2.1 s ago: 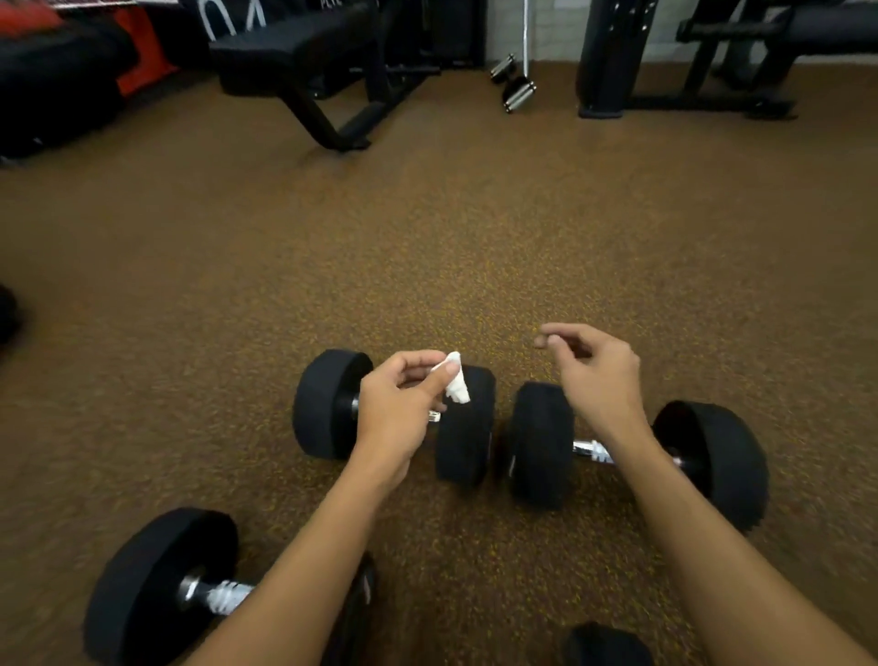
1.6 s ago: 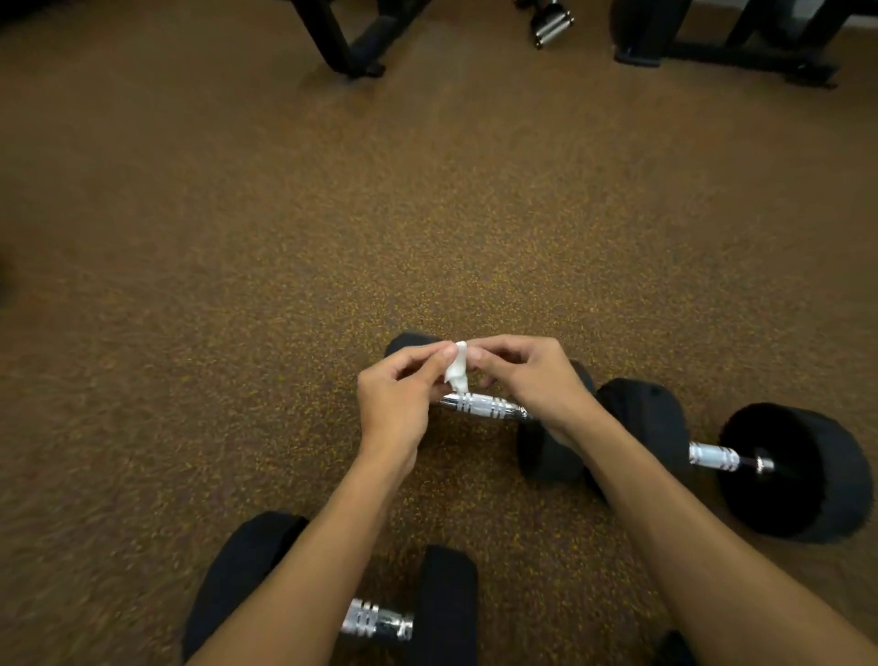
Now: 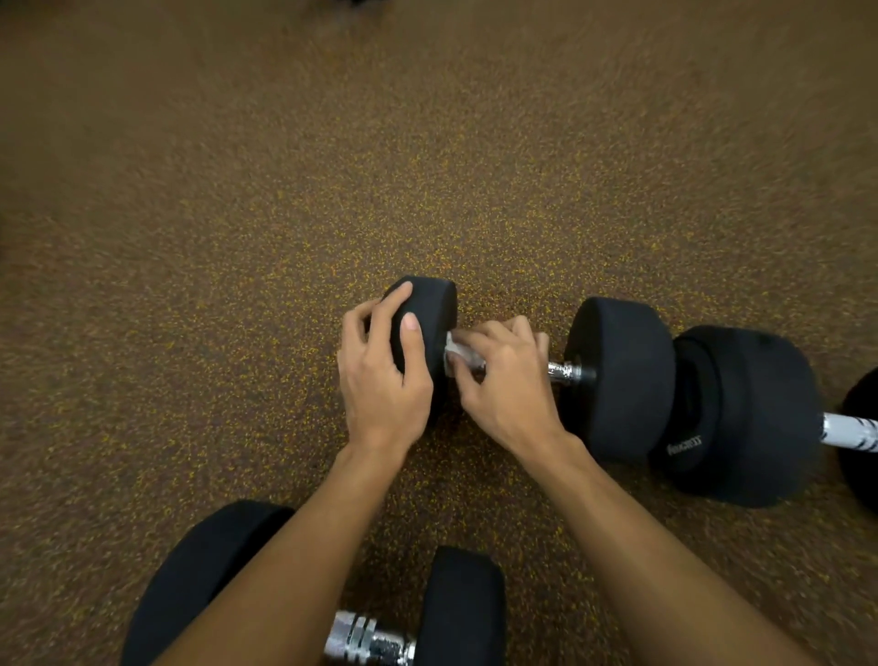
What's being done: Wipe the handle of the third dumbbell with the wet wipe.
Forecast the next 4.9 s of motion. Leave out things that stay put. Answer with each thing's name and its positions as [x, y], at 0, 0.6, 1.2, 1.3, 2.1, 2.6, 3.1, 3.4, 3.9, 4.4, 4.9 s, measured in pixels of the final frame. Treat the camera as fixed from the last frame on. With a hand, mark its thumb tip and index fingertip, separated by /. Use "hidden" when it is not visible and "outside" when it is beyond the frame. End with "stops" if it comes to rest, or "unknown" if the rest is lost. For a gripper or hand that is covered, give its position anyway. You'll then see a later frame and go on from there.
white wet wipe: [458, 354] [450, 350] [458, 349] [462, 350] [454, 350] [468, 349] [466, 356] [468, 355] [469, 353] [487, 358] [484, 350]
left hand: [407, 319]/[406, 289] [405, 306]/[412, 286] stops
right hand: [455, 351]/[455, 335] [451, 342]/[450, 351] [451, 342]/[451, 345] [457, 344]/[459, 341] [451, 344]/[449, 337] [456, 339]/[459, 339] [455, 349]/[455, 344] [461, 351]/[462, 344] [465, 351]/[464, 343] [476, 351]/[475, 343] [469, 334]/[465, 339]

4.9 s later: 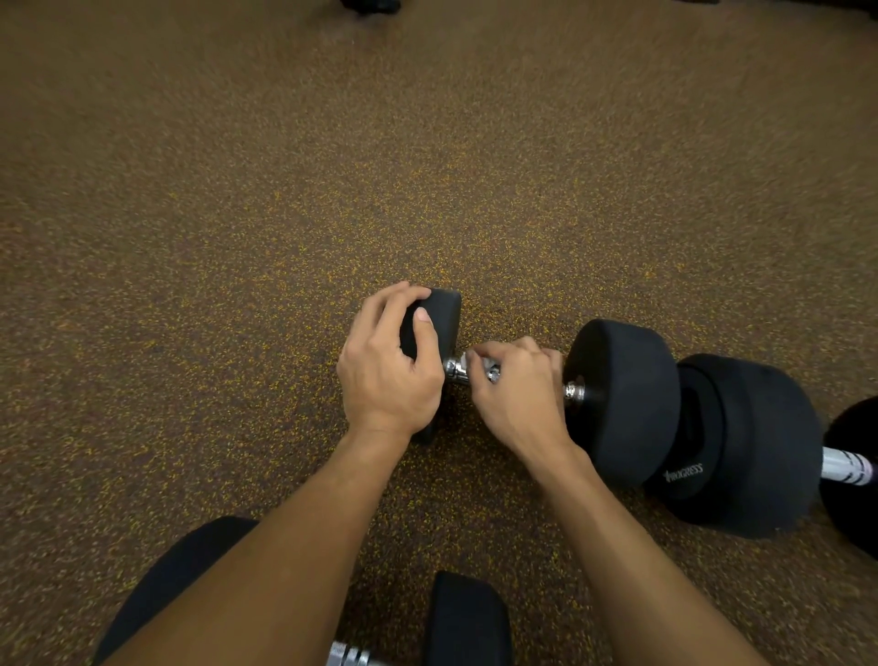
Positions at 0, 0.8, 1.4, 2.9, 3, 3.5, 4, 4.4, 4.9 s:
white wet wipe: [487, 365] [485, 363] [472, 359] [465, 377] [459, 374] [455, 373] [464, 378] [469, 382] [457, 371]
right hand: [473, 349]/[468, 353] [474, 346]/[468, 361] [470, 343]/[463, 352] [465, 376]/[465, 374] [461, 380]/[459, 375] [459, 370]/[461, 367] [468, 377]/[471, 372] [478, 381]/[480, 376] [469, 372]/[473, 361]

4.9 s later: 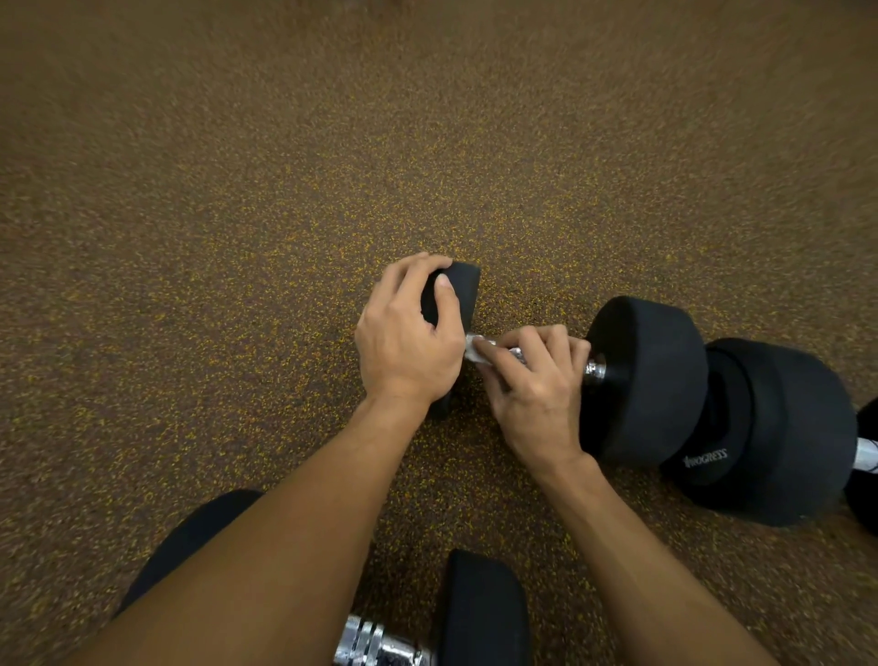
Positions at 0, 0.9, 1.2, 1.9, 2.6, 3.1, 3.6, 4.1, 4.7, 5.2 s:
white wet wipe: [475, 350] [489, 335] [507, 337] [497, 338] [510, 344] [498, 339] [510, 351] [500, 348] hidden hidden
right hand: [486, 351]/[492, 341] [492, 330]/[491, 330] [513, 333]/[505, 341] [510, 329]/[503, 353] [525, 333]/[519, 353] [508, 335]/[497, 352] [527, 350]/[519, 331] [516, 352]/[509, 330] [516, 367]/[503, 340] [508, 366]/[497, 336]

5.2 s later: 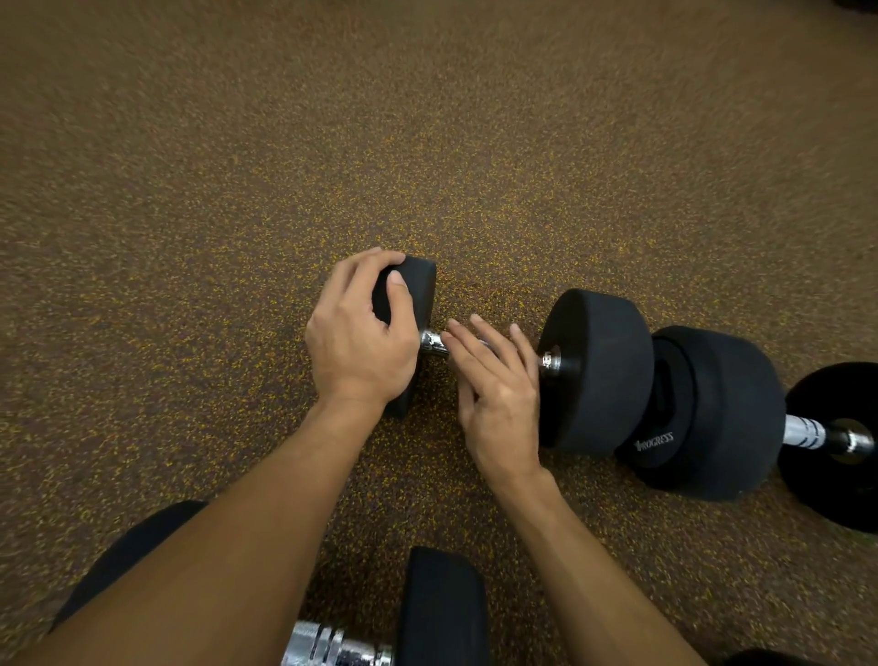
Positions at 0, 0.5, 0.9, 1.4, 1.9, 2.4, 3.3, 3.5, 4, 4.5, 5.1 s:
white wet wipe: hidden [457, 352] [494, 352] [510, 357] [545, 356] [552, 357] [505, 357] [529, 361] [532, 346] [541, 353] [514, 346]
left hand: [391, 275]/[398, 255] [390, 274]/[397, 256] [389, 278]/[396, 258] [513, 347]/[526, 315] [547, 343]/[537, 338] [552, 349]/[551, 345] [494, 349]/[505, 330] [520, 351]/[530, 334] [526, 339]/[529, 335] [542, 343]/[541, 338] [514, 333]/[514, 331]
right hand: [466, 360]/[454, 331] [468, 348]/[462, 319] [509, 358]/[513, 304] [604, 295]/[599, 283] [612, 293]/[600, 283] stops

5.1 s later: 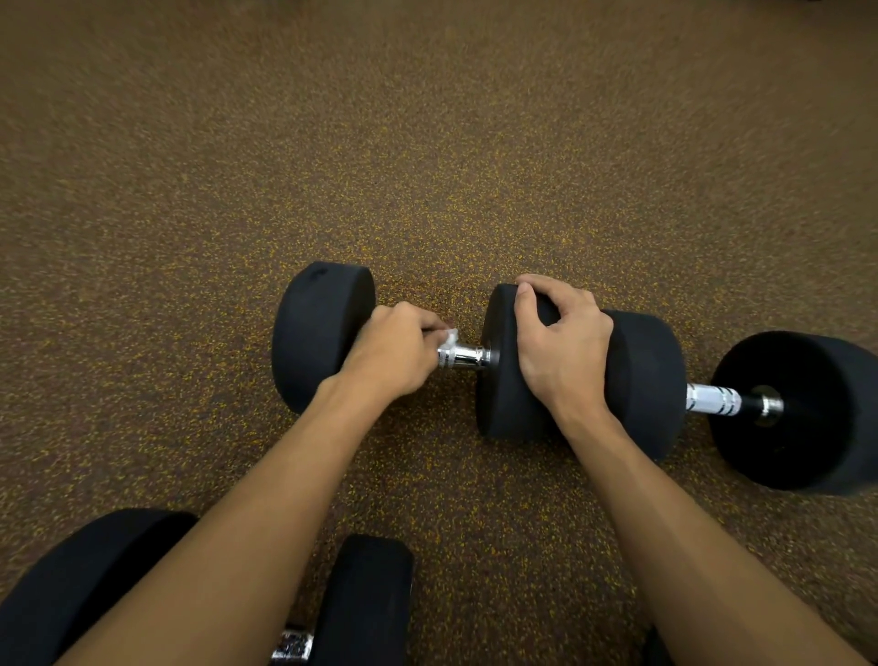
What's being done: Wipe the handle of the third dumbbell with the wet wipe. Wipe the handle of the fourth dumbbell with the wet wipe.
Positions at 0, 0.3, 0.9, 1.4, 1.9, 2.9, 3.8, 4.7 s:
white wet wipe: [449, 339] [481, 356] [464, 355] [450, 357] [461, 356] [484, 353] [392, 388] [153, 632]
left hand: [446, 327]/[449, 325] [478, 349]/[482, 337] [458, 355]/[458, 338] [446, 364]/[444, 354] [472, 365]/[472, 361] [477, 353]/[483, 335] [383, 380]/[389, 349] [11, 615]/[31, 571]
right hand: [526, 288]/[518, 278] [528, 286]/[519, 276] [528, 286]/[519, 276] [528, 287]/[519, 277] [529, 284]/[521, 275] [530, 285]/[522, 276] [514, 283]/[511, 265] [177, 609]/[175, 615]

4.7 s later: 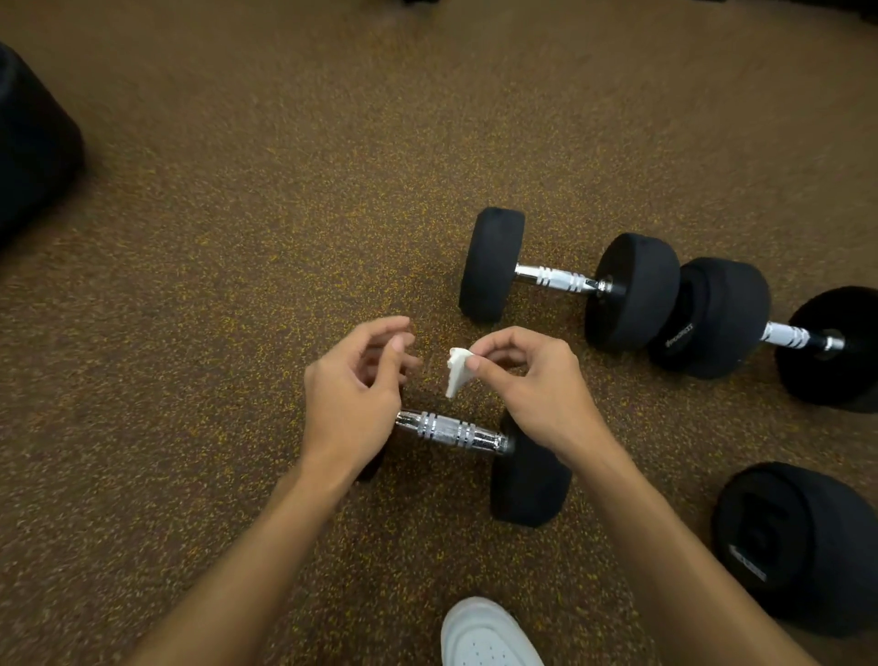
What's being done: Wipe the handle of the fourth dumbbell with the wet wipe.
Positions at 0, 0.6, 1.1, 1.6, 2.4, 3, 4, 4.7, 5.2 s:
white wet wipe: [457, 369] [402, 421] [393, 420] [399, 412] [403, 428] [398, 415] [395, 407] [410, 413] [397, 422]
left hand: [397, 342]/[407, 322] [351, 368]/[366, 351] stops
right hand: [469, 361]/[471, 360] [403, 403]/[401, 386] [399, 415]/[402, 397] [403, 402]/[400, 394] [402, 428]/[404, 416] [395, 412]/[394, 397] [403, 391]/[401, 406] [412, 396]/[408, 395] [394, 418]/[394, 404]

